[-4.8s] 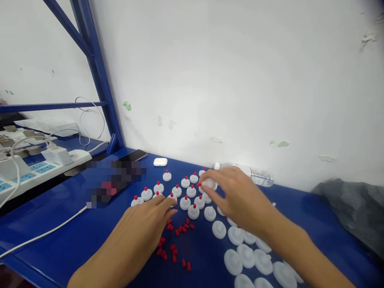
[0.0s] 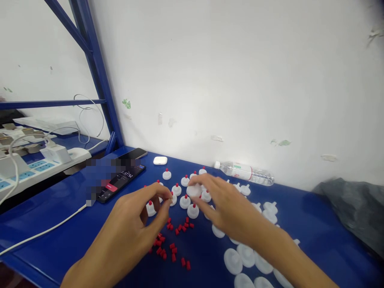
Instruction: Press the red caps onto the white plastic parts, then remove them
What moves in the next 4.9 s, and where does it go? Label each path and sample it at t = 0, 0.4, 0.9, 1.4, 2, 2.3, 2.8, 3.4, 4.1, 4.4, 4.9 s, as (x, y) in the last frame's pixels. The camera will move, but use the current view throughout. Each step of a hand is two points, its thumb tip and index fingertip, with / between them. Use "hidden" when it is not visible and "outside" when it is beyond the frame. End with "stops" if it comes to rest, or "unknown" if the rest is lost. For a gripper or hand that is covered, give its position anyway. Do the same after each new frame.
white plastic part: (194, 190) (183, 205) (178, 204) (173, 213) (210, 170) (215, 177) (215, 180) stops
white plastic part: (226, 185) (226, 185) (226, 185) (226, 185) (226, 185) (226, 185) (226, 185) (212, 174) (191, 203) stops
small red cap: (171, 197) (172, 196) (170, 200) (188, 180) (205, 163) (209, 167) (218, 174) stops
small red cap: hidden hidden hidden hidden hidden hidden hidden (172, 195) (178, 203) (177, 199) (177, 199)
left hand: (171, 202)/(171, 201) (170, 197)/(170, 196) (168, 200)/(168, 221) (168, 205)/(166, 235) (157, 215)/(156, 228) (154, 226)/(154, 234) (162, 205)/(167, 211) (173, 196)/(170, 198) (178, 203)/(179, 201) (174, 201)/(177, 199) (174, 204)/(182, 197)
right hand: (195, 196)/(188, 186) (185, 213)/(178, 206) (202, 219)/(188, 228) (199, 223)/(176, 244) (212, 175)/(202, 172) (215, 179)/(212, 172) (224, 185)/(225, 183) (209, 177)/(208, 173) (185, 215)/(183, 196) (184, 213)/(183, 194) (184, 216)/(183, 192)

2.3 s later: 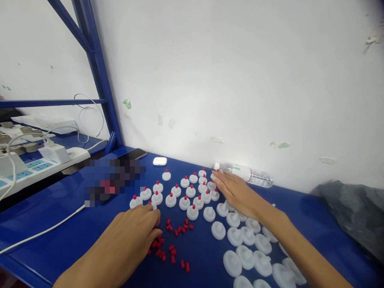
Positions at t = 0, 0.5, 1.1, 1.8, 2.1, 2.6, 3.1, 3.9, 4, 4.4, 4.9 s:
white plastic part: (225, 187) (225, 187) (213, 176) (191, 205) (191, 205) (192, 205) (185, 215) (226, 177) (221, 179) (219, 183) (219, 189)
small red cap: (210, 169) (218, 176) (218, 176) (218, 176) (218, 176) (218, 176) (218, 176) (218, 176) hidden hidden hidden
small red cap: hidden hidden (172, 197) (178, 205) (178, 201) (177, 201) (201, 186) (224, 172) (223, 173) (222, 178) (220, 183)
left hand: (153, 228)/(153, 236) (162, 206)/(167, 212) (173, 198)/(170, 200) (178, 205)/(179, 203) (174, 202)/(178, 201) (175, 206)/(182, 199) (164, 214)/(168, 232) (161, 215)/(170, 217) (161, 215)/(170, 218) (163, 214)/(168, 223) (161, 217)/(167, 226)
right hand: (214, 181)/(212, 173) (224, 187)/(224, 184) (210, 179)/(208, 175) (185, 217)/(183, 198) (185, 215)/(183, 196) (184, 218)/(184, 194) (173, 232)/(176, 199) (223, 173)/(222, 175) (221, 174)/(219, 178) (219, 177)/(218, 181) (231, 179)/(231, 184)

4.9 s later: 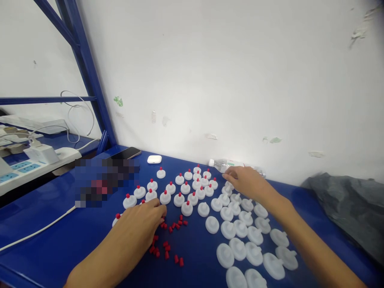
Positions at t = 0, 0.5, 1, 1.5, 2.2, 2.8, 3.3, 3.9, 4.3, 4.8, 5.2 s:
white plastic part: hidden (231, 185) (232, 185) (203, 182) (183, 200) (176, 209) (214, 167) (218, 177) stops
white plastic part: (227, 190) (227, 190) (227, 190) (227, 190) (227, 190) (227, 190) (227, 190) (227, 190) (227, 190) (223, 188) (218, 177)
small red cap: hidden hidden (167, 203) (173, 197) (172, 197) (194, 178) (208, 166) (215, 170) (219, 172) stops
left hand: (155, 214)/(161, 223) (157, 207)/(163, 213) (162, 204)/(167, 208) (172, 201)/(174, 198) (170, 199)/(175, 197) (162, 203)/(163, 227) (170, 201)/(173, 205) (161, 212)/(167, 218) (160, 218)/(168, 222) (158, 222)/(163, 232) (160, 216)/(163, 222)
right hand: (225, 175)/(225, 179) (236, 182)/(227, 181) (233, 190)/(227, 183) (201, 187)/(196, 177) (179, 213)/(173, 189) (173, 219)/(168, 214) (216, 170)/(203, 169) (226, 176)/(216, 172) (234, 175)/(223, 167) (224, 185)/(226, 188) (213, 177)/(213, 178)

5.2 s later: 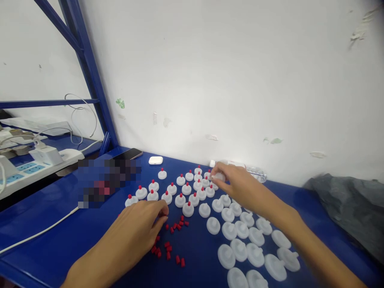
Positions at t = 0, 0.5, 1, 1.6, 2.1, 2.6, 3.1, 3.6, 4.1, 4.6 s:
white plastic part: (218, 178) (188, 209) (180, 205) (190, 192) (229, 181) (225, 188) stops
white plastic part: (242, 190) (242, 190) (242, 190) (242, 190) (243, 189) (243, 188) (229, 172) (186, 203) (183, 205) (167, 216)
small red cap: (165, 214) (176, 208) (179, 202) (182, 193) (225, 176) (227, 183) stops
small red cap: hidden hidden hidden hidden hidden (170, 210) (174, 197) (175, 197) (170, 202) (158, 202)
left hand: (161, 216)/(165, 223) (174, 206)/(178, 209) (171, 210)/(176, 229) (170, 205)/(177, 201) (163, 225)/(166, 232) (168, 211)/(169, 220) (174, 200)/(173, 203) (172, 200)/(174, 199) (169, 198)/(169, 212) (158, 206)/(160, 222)
right hand: (214, 177)/(214, 179) (173, 228)/(182, 205) (177, 203)/(186, 216) (179, 194)/(181, 188) (225, 179)/(224, 178) (238, 184)/(244, 184) (226, 176)/(224, 174) (179, 214)/(183, 201) (171, 222)/(175, 199) (154, 229)/(161, 211)

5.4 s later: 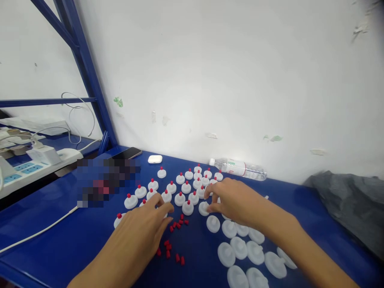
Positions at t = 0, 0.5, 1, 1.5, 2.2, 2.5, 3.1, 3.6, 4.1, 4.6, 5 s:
white plastic part: (204, 208) (205, 208) (192, 207) (190, 203) (184, 210) (186, 208) (174, 214) stops
small red cap: hidden hidden (180, 205) (179, 204) (174, 209) (177, 208) (173, 209) stops
left hand: (164, 213)/(171, 217) (166, 223)/(168, 233) (176, 206)/(183, 206) (176, 207)/(184, 203) (173, 206)/(165, 236) (175, 205)/(176, 218) (161, 211)/(175, 214) (162, 211)/(175, 210) (171, 218)/(175, 228) (171, 223)/(174, 230) (171, 221)/(175, 222)
right hand: (208, 208)/(205, 201) (207, 211)/(207, 204) (193, 212)/(190, 210) (189, 209)/(188, 198) (174, 229)/(181, 206) (178, 229)/(182, 200) (223, 233)/(214, 215) (218, 228)/(220, 232) (222, 235)/(212, 234) (217, 226)/(214, 223) (216, 222)/(215, 225)

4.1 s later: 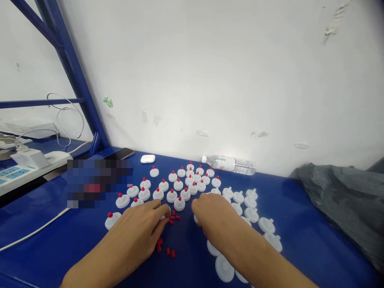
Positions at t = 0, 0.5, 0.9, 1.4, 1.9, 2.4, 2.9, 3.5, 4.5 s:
white plastic part: (198, 218) (199, 216) (198, 216) (197, 214) (188, 220) (182, 211) (175, 194) (167, 196) (165, 218)
small red cap: hidden hidden hidden (172, 204) (175, 204) (176, 212) (166, 195) (157, 200) (146, 231)
left hand: (162, 214)/(166, 224) (162, 219)/(166, 226) (161, 217)/(166, 218) (163, 209)/(173, 209) (164, 211)/(174, 210) (163, 216)/(176, 216) (161, 199)/(169, 195) (149, 197)/(159, 195) (159, 230)/(158, 222)
right hand: (210, 227)/(201, 227) (206, 219)/(203, 217) (205, 216)/(204, 218) (198, 217)/(201, 213) (191, 227)/(192, 220) (183, 221)/(186, 213) (166, 200)/(168, 189) (159, 208)/(162, 197) (155, 245)/(161, 204)

